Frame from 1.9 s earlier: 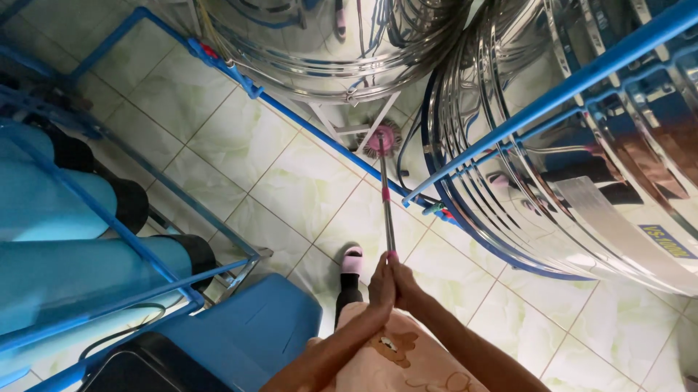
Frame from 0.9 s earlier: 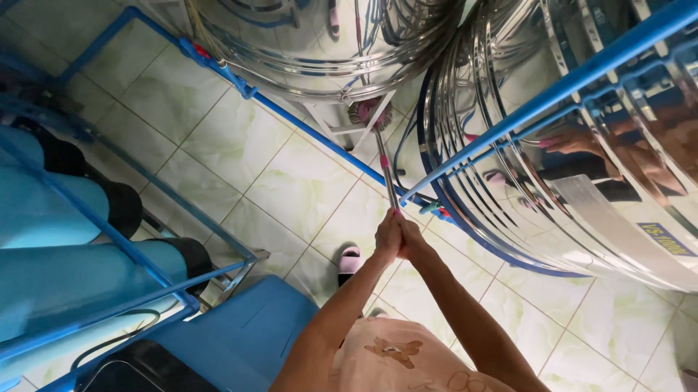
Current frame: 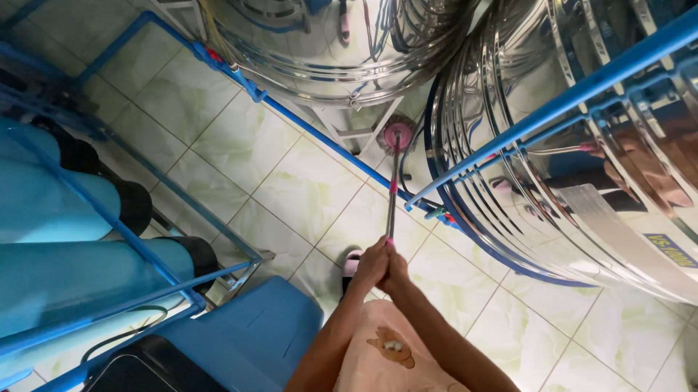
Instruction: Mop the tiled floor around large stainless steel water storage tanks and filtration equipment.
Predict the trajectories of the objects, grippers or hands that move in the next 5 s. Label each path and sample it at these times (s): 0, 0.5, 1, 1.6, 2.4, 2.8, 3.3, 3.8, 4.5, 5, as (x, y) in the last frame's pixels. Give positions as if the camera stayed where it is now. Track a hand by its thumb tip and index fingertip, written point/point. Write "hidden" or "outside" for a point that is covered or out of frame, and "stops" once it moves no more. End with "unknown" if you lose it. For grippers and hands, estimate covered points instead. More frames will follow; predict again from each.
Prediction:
pink spin mop with metal handle: (394, 186) (380, 158) (361, 199) (363, 252) (372, 203) (386, 163) (379, 176) (375, 191) (369, 193) (374, 186)
left hand: (388, 244)/(388, 235) (376, 207)/(381, 210) (361, 247)/(362, 250) (339, 301)/(337, 304) (362, 254)/(357, 260) (374, 217)/(373, 214) (374, 241)/(373, 238) (366, 250)/(367, 245) (355, 256)/(357, 248) (359, 244)/(362, 237)
right hand: (392, 241)/(379, 245) (377, 213)/(376, 221) (347, 271)/(351, 275) (319, 316)/(315, 328) (367, 252)/(363, 264) (378, 209)/(377, 222) (381, 232)/(376, 233) (377, 246)/(373, 242) (365, 254)/(367, 245) (367, 238)/(371, 233)

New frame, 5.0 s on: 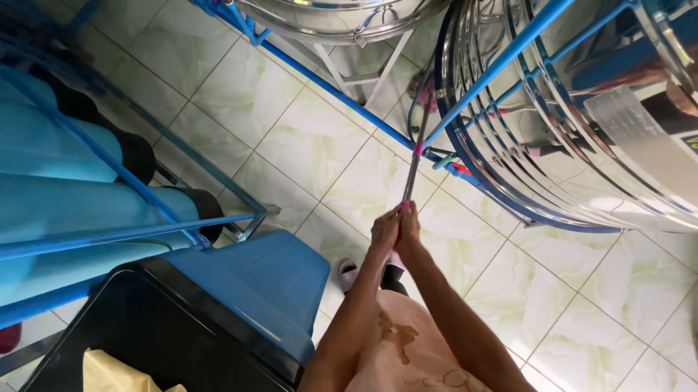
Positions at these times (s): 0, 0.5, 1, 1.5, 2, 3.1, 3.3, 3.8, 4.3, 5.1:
pink spin mop with metal handle: (418, 149) (423, 137) (422, 134) (419, 157) (407, 170) (412, 161) (409, 178) (404, 201) (400, 210) (397, 157)
left hand: (402, 210)/(403, 203) (401, 201)/(403, 197) (400, 191)/(402, 187) (400, 216)/(402, 211) (399, 241)/(400, 233) (404, 231)/(403, 226) (396, 252)/(396, 244) (396, 256)/(402, 252) (403, 263)/(404, 274) (408, 200)/(411, 206)
right hand: (408, 204)/(410, 199) (406, 199)/(407, 194) (409, 186)/(405, 183) (409, 209)/(410, 205) (405, 234)/(409, 224) (413, 230)/(414, 219) (403, 249)/(406, 236) (403, 252)/(398, 265) (397, 273)/(394, 290) (406, 210)/(409, 224)

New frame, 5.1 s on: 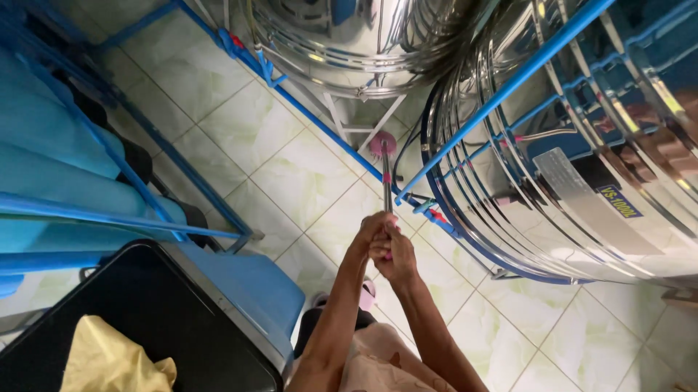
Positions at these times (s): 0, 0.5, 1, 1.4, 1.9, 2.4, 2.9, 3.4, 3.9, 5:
pink spin mop with metal handle: (387, 179) (399, 149) (407, 113) (409, 102) (406, 122) (397, 126) (396, 134) (412, 126) (417, 136) (397, 188)
left hand: (392, 217)/(394, 223) (405, 178)/(405, 184) (404, 151)/(404, 155) (396, 147)/(400, 148) (386, 162)/(386, 164) (382, 162)/(381, 167) (383, 171)/(382, 178) (387, 168)/(389, 170) (394, 173)/(398, 174) (385, 235)/(389, 236)
right hand: (389, 224)/(390, 234) (413, 188)/(404, 187) (409, 163)/(402, 163) (405, 158)/(397, 154) (391, 171)/(382, 167) (385, 173)/(377, 167) (385, 184)/(376, 176) (392, 173)/(381, 169) (397, 181)/(389, 176) (386, 235)/(373, 234)

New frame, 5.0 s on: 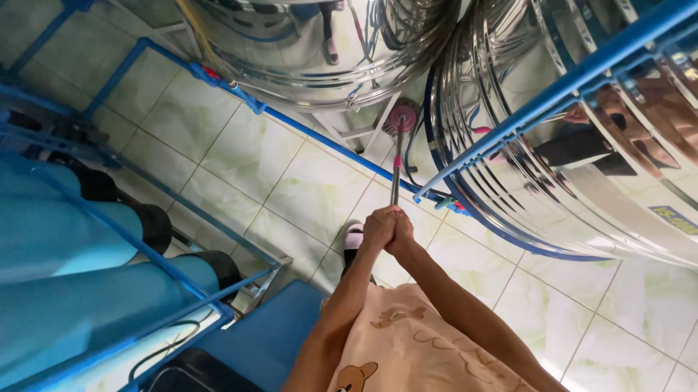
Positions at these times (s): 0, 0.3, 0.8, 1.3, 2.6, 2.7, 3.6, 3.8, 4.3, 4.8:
pink spin mop with metal handle: (397, 162) (393, 176) (389, 166) (387, 189) (354, 193) (346, 191) (360, 135) (356, 112) (340, 92) (333, 81)
left hand: (395, 212)/(400, 212) (394, 226)/(400, 224) (401, 211)/(403, 201) (397, 222)/(396, 234) (397, 230)/(400, 227) (392, 231)/(393, 226) (396, 170)/(396, 172) (388, 151)/(392, 155) (369, 130)/(369, 129) (366, 139)/(362, 131)
right hand: (398, 211)/(384, 213) (396, 224)/(390, 219) (398, 210)/(396, 214) (398, 227)/(401, 236) (391, 258)/(395, 263) (387, 258)/(391, 262) (392, 181)/(397, 184) (392, 150)/(390, 148) (378, 129)/(373, 129) (374, 136)/(372, 132)

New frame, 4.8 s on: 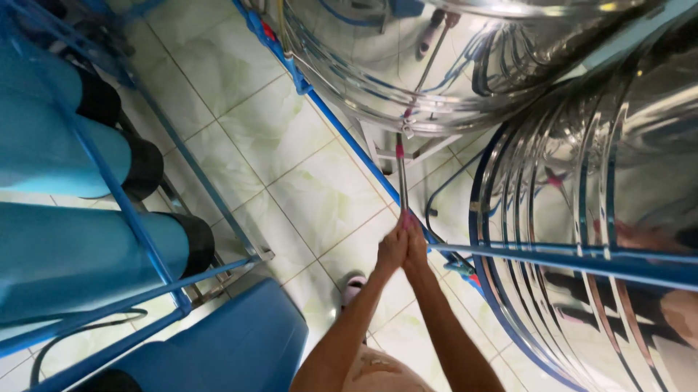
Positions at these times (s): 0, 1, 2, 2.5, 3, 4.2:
pink spin mop with metal handle: (400, 151) (410, 158) (414, 206) (421, 188) (404, 193) (415, 247)
left hand: (404, 229)/(402, 216) (403, 238)/(403, 222) (394, 283)/(397, 271) (404, 263)/(406, 261) (425, 254)/(422, 246) (450, 320)/(441, 298)
right hand: (410, 224)/(409, 216) (409, 233)/(401, 234) (398, 282)/(388, 280) (416, 257)/(409, 262) (433, 262)/(426, 279) (436, 367)/(439, 369)

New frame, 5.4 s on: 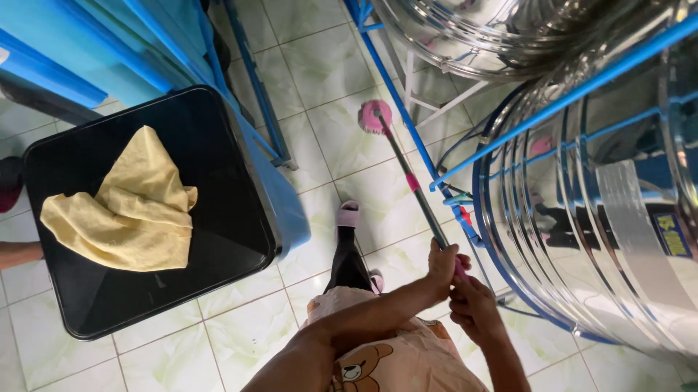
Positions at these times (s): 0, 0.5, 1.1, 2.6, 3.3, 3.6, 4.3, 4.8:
pink spin mop with metal handle: (412, 182) (397, 154) (391, 44) (358, 81) (395, 117) (407, 147) (407, 129) (400, 142)
left hand: (455, 248)/(451, 241) (416, 203)/(418, 209) (399, 100)/(394, 102) (384, 123)/(390, 129) (430, 169)/(435, 176) (439, 186)/(442, 190) (429, 177)/(427, 184) (423, 212)/(414, 205)
right hand: (457, 280)/(456, 283) (420, 207)/(413, 225) (402, 93)/(406, 98) (384, 114)/(382, 112) (438, 169)/(432, 165) (446, 189)/(440, 184) (435, 178)/(429, 175) (435, 212)/(429, 215)

